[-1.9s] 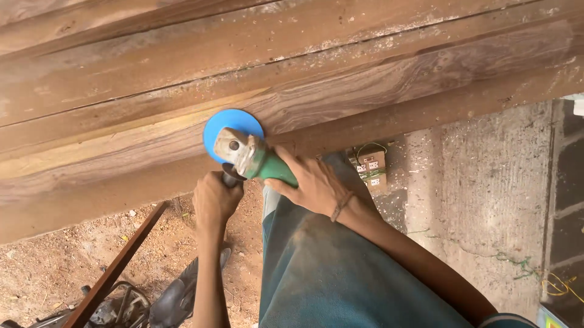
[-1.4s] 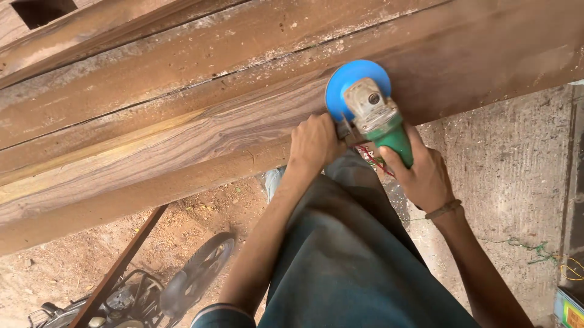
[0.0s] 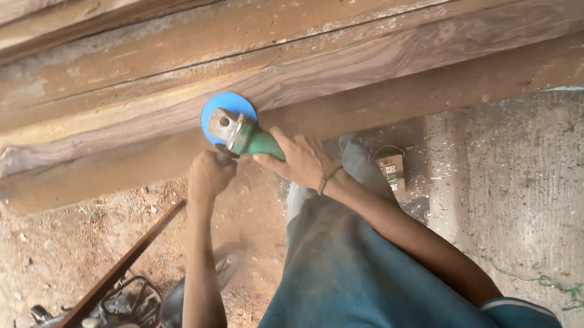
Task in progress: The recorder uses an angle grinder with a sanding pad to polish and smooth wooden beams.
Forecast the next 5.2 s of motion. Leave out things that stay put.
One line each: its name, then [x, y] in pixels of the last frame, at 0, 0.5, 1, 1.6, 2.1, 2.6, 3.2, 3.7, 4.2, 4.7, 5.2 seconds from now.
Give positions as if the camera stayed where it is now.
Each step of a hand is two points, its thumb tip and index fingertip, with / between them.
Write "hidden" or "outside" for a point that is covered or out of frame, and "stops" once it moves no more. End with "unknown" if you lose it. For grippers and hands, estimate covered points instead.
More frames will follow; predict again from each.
green angle grinder with blue sanding pad: [239, 133] [432, 118] [564, 108] [437, 86] [320, 112] [497, 98] [566, 76] [536, 81] [447, 89] outside [486, 71]
left hand: [233, 157]/[234, 156] [392, 133]/[380, 129] [509, 121]/[499, 107] [387, 104]/[383, 101] [305, 134]/[292, 145] [450, 111]/[437, 110] [506, 89]/[497, 76] [479, 96]/[470, 88] [419, 112]/[403, 118] [537, 94]/[526, 80] [434, 98]/[424, 94]
right hand: [259, 155]/[276, 133] [446, 143]/[457, 132] [568, 133]/[568, 133] [454, 113]/[448, 105] [350, 137]/[361, 115] [511, 123]/[520, 121] [571, 99]/[567, 100] [543, 103]/[542, 105] [491, 112]/[493, 93] outside [516, 93]/[512, 88]

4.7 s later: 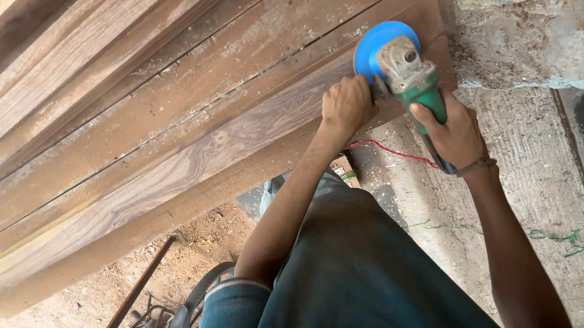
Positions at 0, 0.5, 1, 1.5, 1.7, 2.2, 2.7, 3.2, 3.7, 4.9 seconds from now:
green angle grinder with blue sanding pad: [412, 77] [287, 111] [222, 187] [441, 80] [436, 57] [215, 183] [135, 260] [208, 227] [242, 177] [26, 307]
left hand: [371, 102]/[357, 89] [264, 140]/[258, 138] [224, 200]/[222, 215] [394, 98]/[388, 96] [381, 71]/[381, 76] [217, 207]/[209, 202] [156, 272]/[156, 278] [210, 241]/[206, 243] [232, 187]/[236, 187] [48, 316]/[50, 315]
right hand: [412, 108]/[425, 102] [294, 141]/[312, 123] [243, 212]/[256, 177] [439, 119]/[446, 109] [430, 97]/[439, 91] [213, 213]/[231, 190] [138, 287]/[155, 254] [209, 257]/[223, 231] [239, 211]/[253, 194] outside/[37, 310]

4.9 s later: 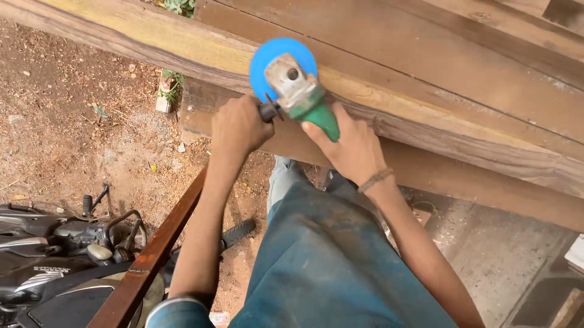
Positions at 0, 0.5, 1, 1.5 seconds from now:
green angle grinder with blue sanding pad: [298, 95] [380, 119] [294, 77] [177, 43]
left hand: [266, 121]/[257, 120] [338, 136]/[328, 131] [267, 114]/[256, 108] [168, 87]/[158, 88]
right hand: [307, 128]/[328, 115] [383, 148]/[398, 139] [296, 103]/[319, 98] [185, 70]/[219, 60]

